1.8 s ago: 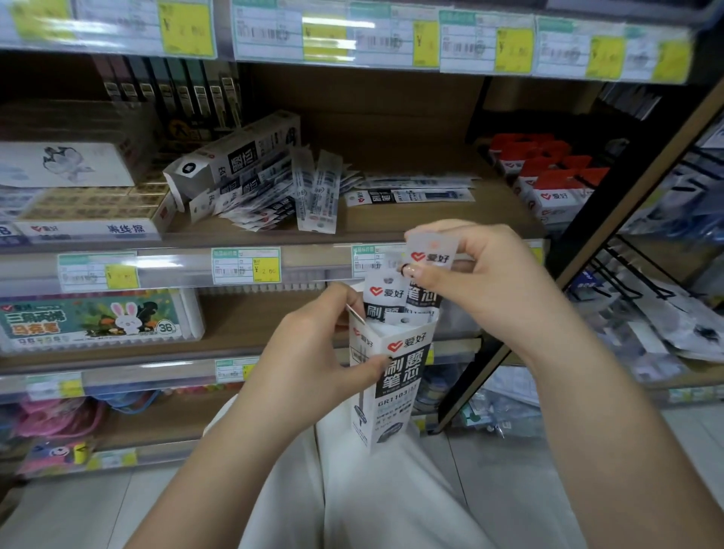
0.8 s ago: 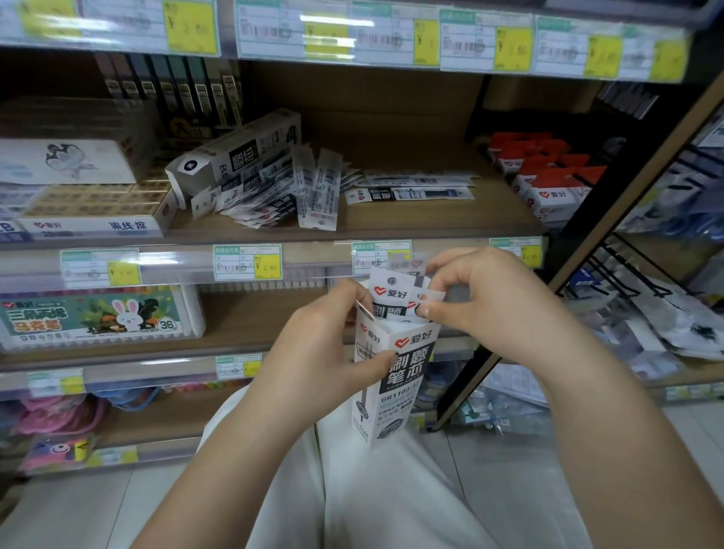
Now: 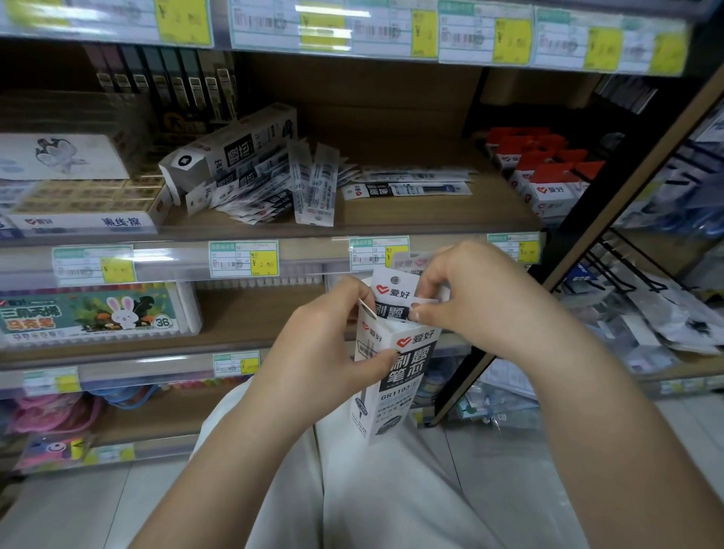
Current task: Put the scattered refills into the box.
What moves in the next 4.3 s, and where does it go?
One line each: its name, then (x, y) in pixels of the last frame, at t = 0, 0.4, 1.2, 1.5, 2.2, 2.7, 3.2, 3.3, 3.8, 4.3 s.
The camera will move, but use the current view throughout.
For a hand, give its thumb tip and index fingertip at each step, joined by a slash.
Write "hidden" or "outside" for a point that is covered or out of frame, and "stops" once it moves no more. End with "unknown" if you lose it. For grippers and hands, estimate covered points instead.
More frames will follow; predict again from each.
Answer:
black and white refill packet: (393, 297) (395, 299) (403, 297) (406, 308) (398, 302) (395, 304) (405, 309) (402, 310) (390, 303) (395, 303)
right hand: (399, 305)/(409, 308) (400, 316)/(405, 311) (383, 283)/(399, 285) (393, 296)/(407, 304) (374, 301)/(387, 308) (388, 296)/(396, 300) (390, 303)/(404, 315) (391, 302)/(408, 314) (386, 292)/(390, 298) (400, 265)/(393, 261)

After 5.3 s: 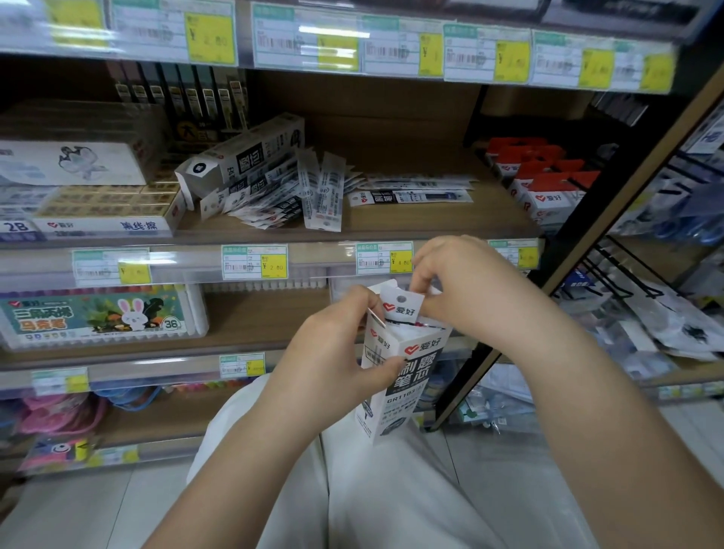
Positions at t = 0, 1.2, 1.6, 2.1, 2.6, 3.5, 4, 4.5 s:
black and white refill packet: (399, 307) (398, 306) (398, 307) (409, 285) (416, 243) (501, 166) (478, 197) (501, 194)
left hand: (406, 359)/(386, 326) (405, 360)/(387, 326) (406, 360)/(385, 327) (404, 359)/(383, 326) (400, 356)/(378, 322) (398, 341)/(370, 337) (386, 327)/(398, 337) (369, 326)/(390, 340)
right hand: (413, 295)/(405, 297) (400, 288)/(396, 293) (386, 305)/(410, 304) (399, 266)/(408, 271) (408, 223)/(400, 208) (454, 175)/(458, 186) (439, 212)/(441, 220) (456, 219)/(446, 223)

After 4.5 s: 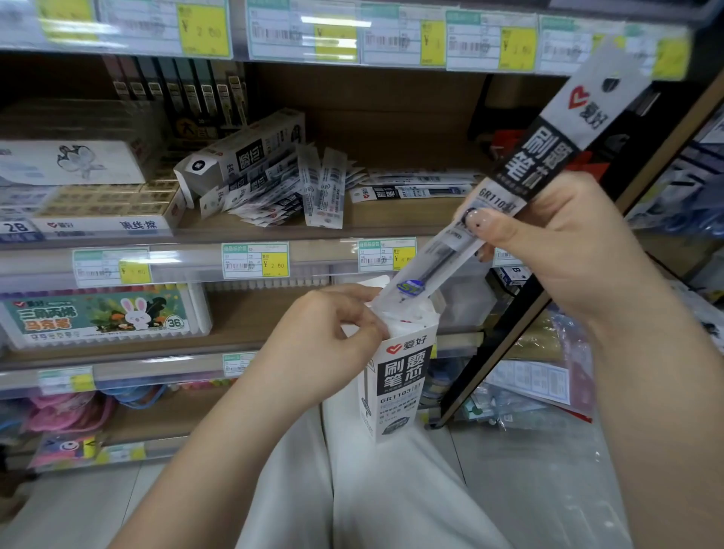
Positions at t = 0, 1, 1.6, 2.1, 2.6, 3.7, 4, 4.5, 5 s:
black and white refill packet: (507, 188) (475, 203) (465, 199) (413, 278) (404, 302) (413, 326) (411, 327) hidden hidden
left hand: (371, 325)/(393, 339) (386, 330)/(396, 338) (389, 334)/(397, 340) (386, 333)/(394, 339) (383, 332)/(396, 343) (391, 332)/(402, 343) (391, 334)/(402, 342) (391, 340)/(407, 348) (388, 334)/(400, 335)
right hand: (460, 214)/(450, 219) (436, 228)/(436, 236) (425, 229)/(427, 234) (386, 317)/(381, 316) (378, 331)/(368, 320) (397, 336)/(411, 336) (401, 343)/(417, 343) (404, 347)/(420, 353) (397, 362)/(385, 340)

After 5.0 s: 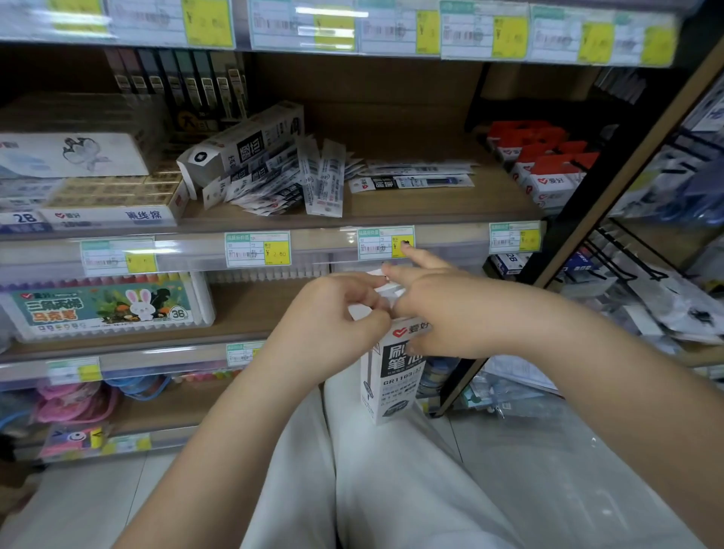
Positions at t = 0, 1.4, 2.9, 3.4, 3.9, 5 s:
white refill box: (394, 359) (394, 336) (402, 325) (406, 332) (411, 348) (411, 346)
bunch of refill packets: (411, 181) (411, 181) (409, 178) (399, 144) (535, 79) (451, 154)
left hand: (387, 315)/(399, 317) (420, 329)/(354, 239) (422, 334)/(385, 267) (420, 339)/(378, 260) (425, 357)/(379, 275) (426, 350)/(372, 260)
right hand: (397, 343)/(385, 324) (407, 279)/(401, 284) (433, 185)/(441, 184) (420, 159)/(409, 156) (427, 150)/(405, 191) (390, 234)/(379, 218)

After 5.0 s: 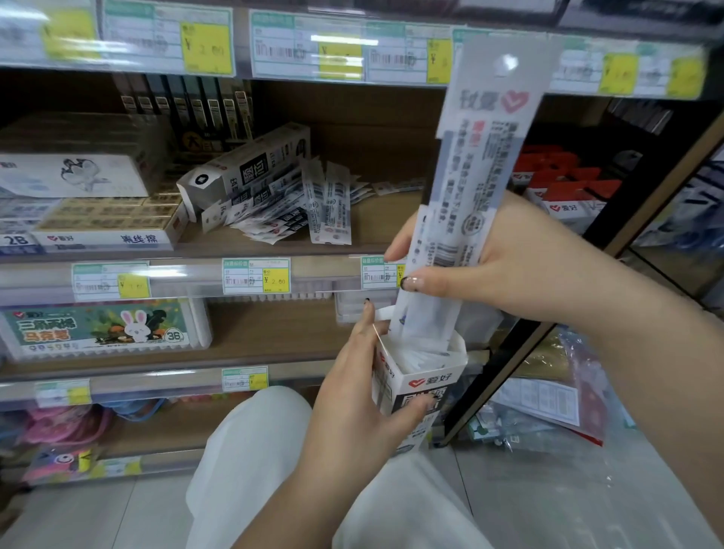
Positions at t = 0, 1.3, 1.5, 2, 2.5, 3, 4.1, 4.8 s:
bunch of refill packets: (466, 198) (476, 209) (478, 209) (485, 201) (473, 214) (435, 256) (431, 303) (411, 316)
left hand: (432, 395)/(375, 294) (429, 398)/(385, 310) (428, 397)/(386, 310) (432, 401)/(390, 311) (432, 398)/(391, 309) (431, 398)/(406, 312) (428, 394)/(380, 297) (424, 393)/(384, 306)
right hand: (395, 274)/(384, 258) (411, 272)/(407, 265) (411, 272)/(407, 265) (418, 267)/(411, 257) (406, 282)/(400, 270) (391, 322)/(380, 311) (414, 297)/(419, 296) (391, 327)/(407, 320)

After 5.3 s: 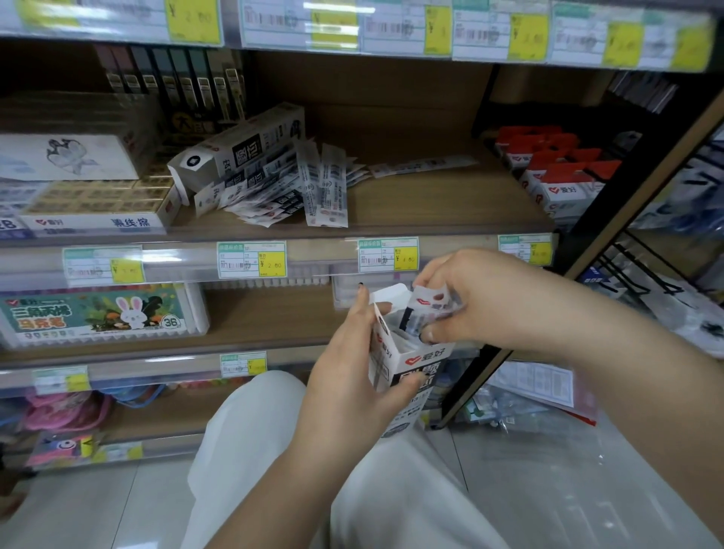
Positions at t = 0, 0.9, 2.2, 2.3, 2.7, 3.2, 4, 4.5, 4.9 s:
left hand: (422, 374)/(377, 285) (424, 373)/(389, 286) (417, 374)/(398, 304) (418, 374)/(404, 308) (416, 371)/(381, 298) (419, 373)/(382, 301) (413, 373)/(381, 302) (409, 368)/(376, 300) (403, 367)/(379, 300)
right hand: (409, 333)/(431, 318) (426, 323)/(433, 320) (399, 314)/(414, 321) (406, 309)/(420, 314) (389, 319)/(400, 328) (399, 317)/(414, 325) (384, 322)/(382, 323) (403, 306)/(418, 319) (396, 292)/(390, 299)

